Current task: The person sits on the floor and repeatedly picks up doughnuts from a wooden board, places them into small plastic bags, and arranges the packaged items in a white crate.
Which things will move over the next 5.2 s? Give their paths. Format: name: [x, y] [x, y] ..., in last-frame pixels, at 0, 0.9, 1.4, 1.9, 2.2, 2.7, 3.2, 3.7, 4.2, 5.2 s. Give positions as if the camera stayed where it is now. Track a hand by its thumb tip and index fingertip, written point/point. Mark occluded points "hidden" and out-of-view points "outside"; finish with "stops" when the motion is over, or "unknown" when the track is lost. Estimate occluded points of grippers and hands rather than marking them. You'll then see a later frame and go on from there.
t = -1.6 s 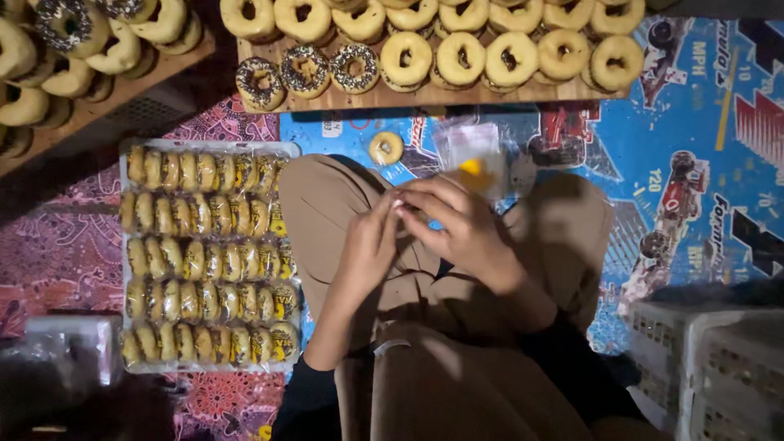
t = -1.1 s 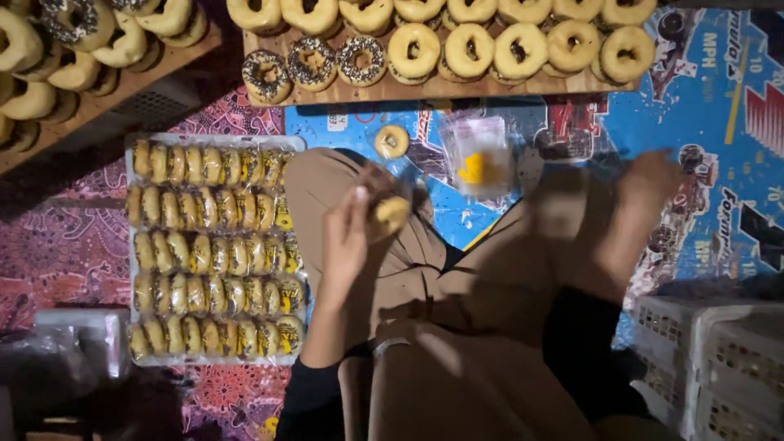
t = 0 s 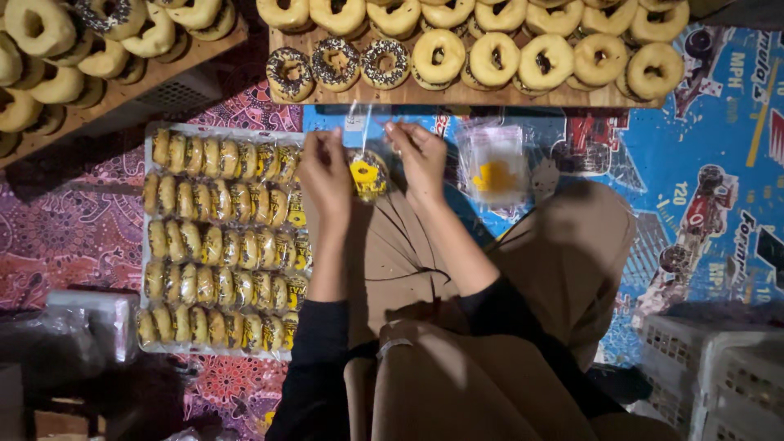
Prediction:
doughnut in clear labelled bag: [366, 174] [409, 142] [297, 168] [253, 163] stops
chocolate sprinkle doughnut: [439, 55] [439, 55] [439, 55] [439, 55] [439, 55] [439, 55] [439, 69] [364, 155] [443, 241] [408, 177]
clear bag with yellow label: hidden hidden hidden hidden hidden [497, 173] [315, 140] [358, 150] [444, 239] [408, 177]
left hand: [334, 128]/[338, 142] [358, 169]/[344, 156] [331, 181]/[270, 158] [285, 180]/[225, 150] [321, 161]/[292, 145] [432, 172]/[437, 151] [289, 148]/[319, 125] [347, 139]/[362, 113] [430, 202]/[441, 192] [393, 194]/[365, 161]
right hand: [391, 129]/[389, 129] [397, 159]/[422, 118] [443, 189]/[440, 160] [494, 154]/[498, 140] [488, 159]/[486, 158] [467, 208]/[463, 183] [424, 95]/[449, 46] [401, 182]/[405, 147] [432, 192]/[440, 172] [428, 203]/[452, 145]

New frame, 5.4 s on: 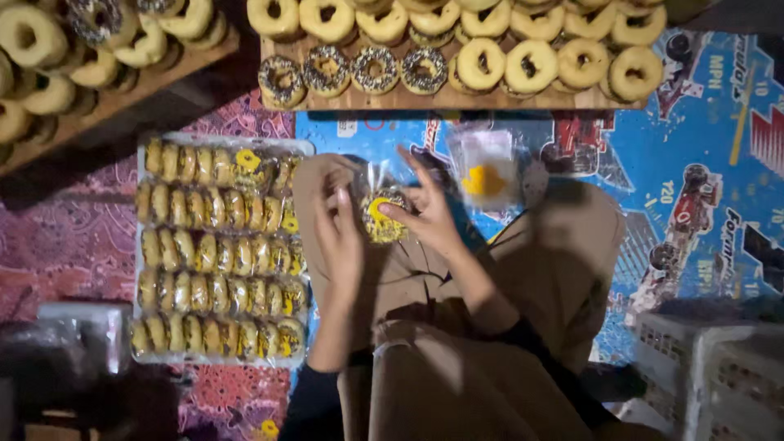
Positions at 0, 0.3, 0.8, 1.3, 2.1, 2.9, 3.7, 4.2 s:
chocolate sprinkle doughnut: [385, 216] [372, 204] [399, 159] [412, 153] stops
chocolate sprinkle doughnut: [480, 64] [480, 64] [480, 64] [480, 64] [439, 137] [429, 237] [399, 197] [377, 201]
clear bag with yellow label: [385, 211] [371, 199] [399, 159] [412, 153] stops
clear bag with yellow label: hidden hidden hidden [487, 159] [356, 145] [427, 226] [399, 196] [377, 197]
left hand: [354, 193]/[339, 176] [345, 170]/[350, 170] [382, 162]/[370, 172] [500, 182]/[504, 170] [319, 148]/[344, 130] [429, 203]/[432, 188] [376, 185]/[357, 154] [352, 162]/[361, 171]
right hand: [387, 209]/[405, 157] [395, 168]/[392, 171] [470, 168]/[482, 143] [493, 192]/[490, 178] [439, 162]/[459, 118] [420, 187]/[426, 160] [418, 223]/[448, 158] [387, 166]/[387, 166]

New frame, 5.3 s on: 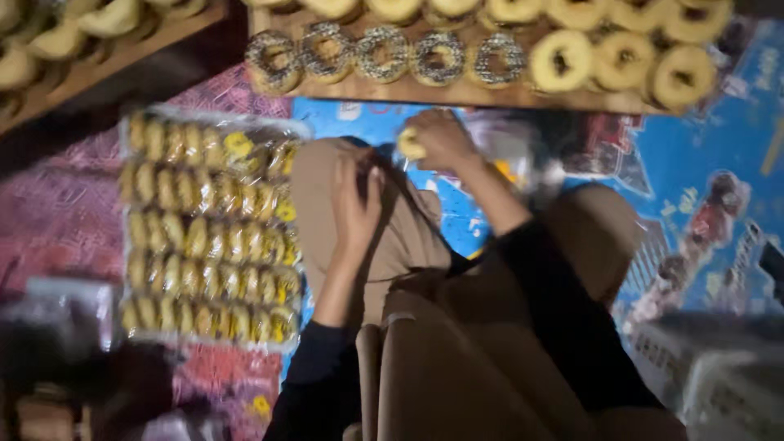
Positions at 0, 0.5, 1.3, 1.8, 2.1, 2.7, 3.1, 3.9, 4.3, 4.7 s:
chocolate sprinkle doughnut: [413, 143] [254, 209] [224, 201] stops
chocolate sprinkle doughnut: [561, 60] [561, 60] [561, 60] [561, 60] [559, 57] [433, 160] [403, 161] [457, 232] [450, 254] [405, 196]
clear bag with yellow label: [413, 143] [253, 210] [224, 201] stops
clear bag with yellow label: hidden hidden hidden [578, 154] [396, 123] [404, 131] [375, 135] [450, 218] [449, 243] [404, 190]
left hand: [375, 170]/[364, 151] [277, 206]/[228, 206] [246, 170]/[175, 175] [553, 211]/[532, 158] [357, 98]/[367, 97] [367, 135]/[382, 104] [342, 131]/[326, 76] [429, 189]/[444, 180] [442, 220]/[428, 224] [393, 182]/[394, 151]
right hand: [415, 164]/[404, 125] [347, 245]/[330, 169] [494, 150]/[494, 145] [518, 203]/[517, 187] [514, 54]/[571, 47] [429, 182]/[459, 156] [408, 186]/[439, 144] [443, 196]/[443, 174] [448, 228]/[455, 210] [492, 192]/[525, 154]

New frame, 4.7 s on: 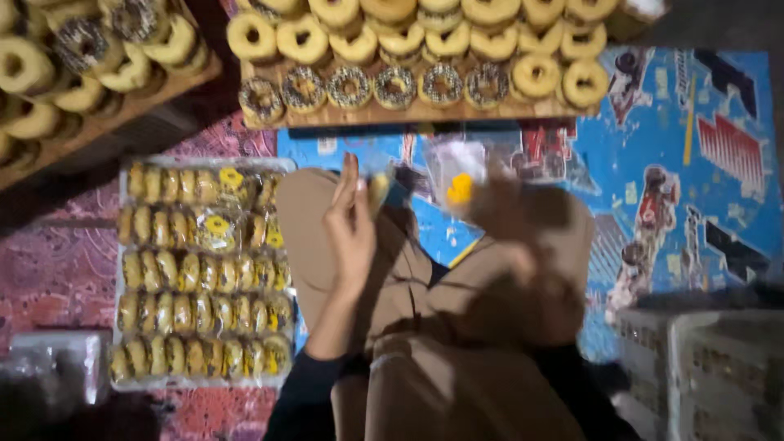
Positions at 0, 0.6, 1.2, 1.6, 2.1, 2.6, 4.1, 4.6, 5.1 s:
chocolate sprinkle doughnut: [379, 190] [362, 234] [336, 199] [364, 182] [385, 160] stops
chocolate sprinkle doughnut: [535, 74] [535, 74] [535, 74] [535, 74] [535, 74] [535, 74] [423, 180] [432, 175] [413, 180]
clear bag with yellow label: [379, 190] [362, 227] [336, 199] [364, 182] [386, 160] stops
clear bag with yellow label: hidden hidden hidden hidden [452, 170] [400, 165] [378, 157] [374, 155] [378, 161]
left hand: [368, 184]/[366, 160] [318, 185]/[333, 188] [310, 187]/[312, 190] [347, 184]/[339, 191] [446, 169]/[425, 146] [369, 139]/[375, 135] [351, 156]/[359, 133] [360, 148]/[344, 131] [389, 169]/[364, 120]
right hand: [454, 186]/[474, 149] [377, 180]/[370, 193] [357, 175]/[357, 194] [441, 169]/[444, 159] [449, 178]/[445, 177] [479, 136]/[498, 109] [431, 206]/[453, 175] [440, 205]/[455, 172] [420, 206]/[435, 166]

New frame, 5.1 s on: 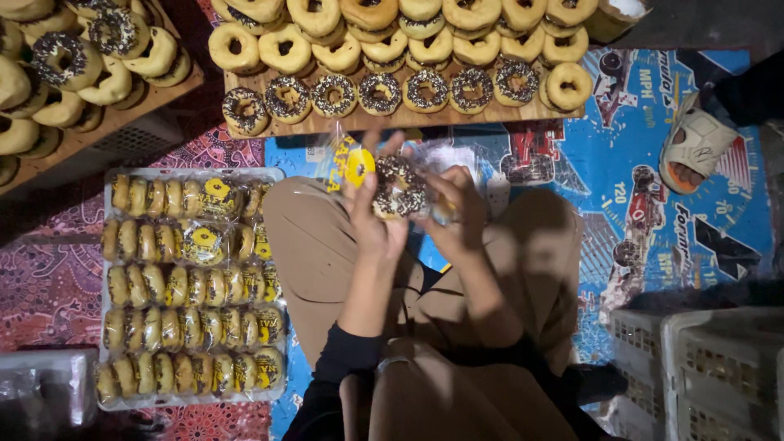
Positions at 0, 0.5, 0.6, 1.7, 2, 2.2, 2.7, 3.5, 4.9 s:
chocolate sprinkle doughnut: [398, 187] [403, 190] [412, 196] [429, 239] [421, 241] [398, 201] [375, 219] [342, 243] hidden
clear bag with yellow label: [364, 169] [391, 176] [400, 184] [428, 233] [421, 238] [398, 201] [375, 217] [342, 243] hidden
left hand: [374, 177]/[348, 128] [379, 175]/[404, 159] [374, 172]/[394, 163] [411, 213]/[420, 211] [413, 223]/[421, 216] [376, 184]/[385, 163] [347, 191]/[365, 184] [321, 240]/[319, 239] [349, 157]/[360, 157]
right hand: [409, 213]/[422, 173] [420, 206]/[419, 199] [426, 198]/[423, 192] [431, 214]/[428, 201] [438, 208]/[432, 188] [552, 164]/[577, 126] [378, 215]/[384, 186] [399, 239]/[404, 238] [547, 102]/[580, 86]

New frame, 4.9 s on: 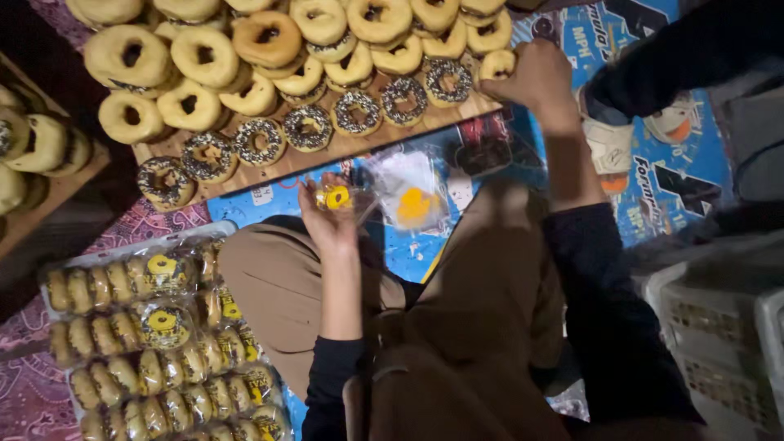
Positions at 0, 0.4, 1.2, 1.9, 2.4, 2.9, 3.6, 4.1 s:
chocolate sprinkle doughnut: [499, 67] [397, 222] [316, 265] [284, 380] [267, 320] [297, 294] [297, 292] hidden
clear bag with yellow label: [338, 198] [337, 195] [330, 243] [319, 322] [281, 295] [306, 278] [307, 289] hidden
left hand: [300, 186]/[312, 183] [304, 192]/[326, 177] [302, 214]/[297, 190] [306, 299]/[309, 280] [244, 278]/[265, 275] [254, 272]/[265, 259] [276, 299]/[277, 297] [275, 273]/[267, 263]
right hand: [487, 86]/[516, 62] [408, 234]/[420, 194] [345, 257]/[337, 258] [306, 297]/[298, 280] [449, 196]/[467, 149] [316, 274]/[316, 232] [333, 310]/[339, 279] [330, 222]/[334, 178]

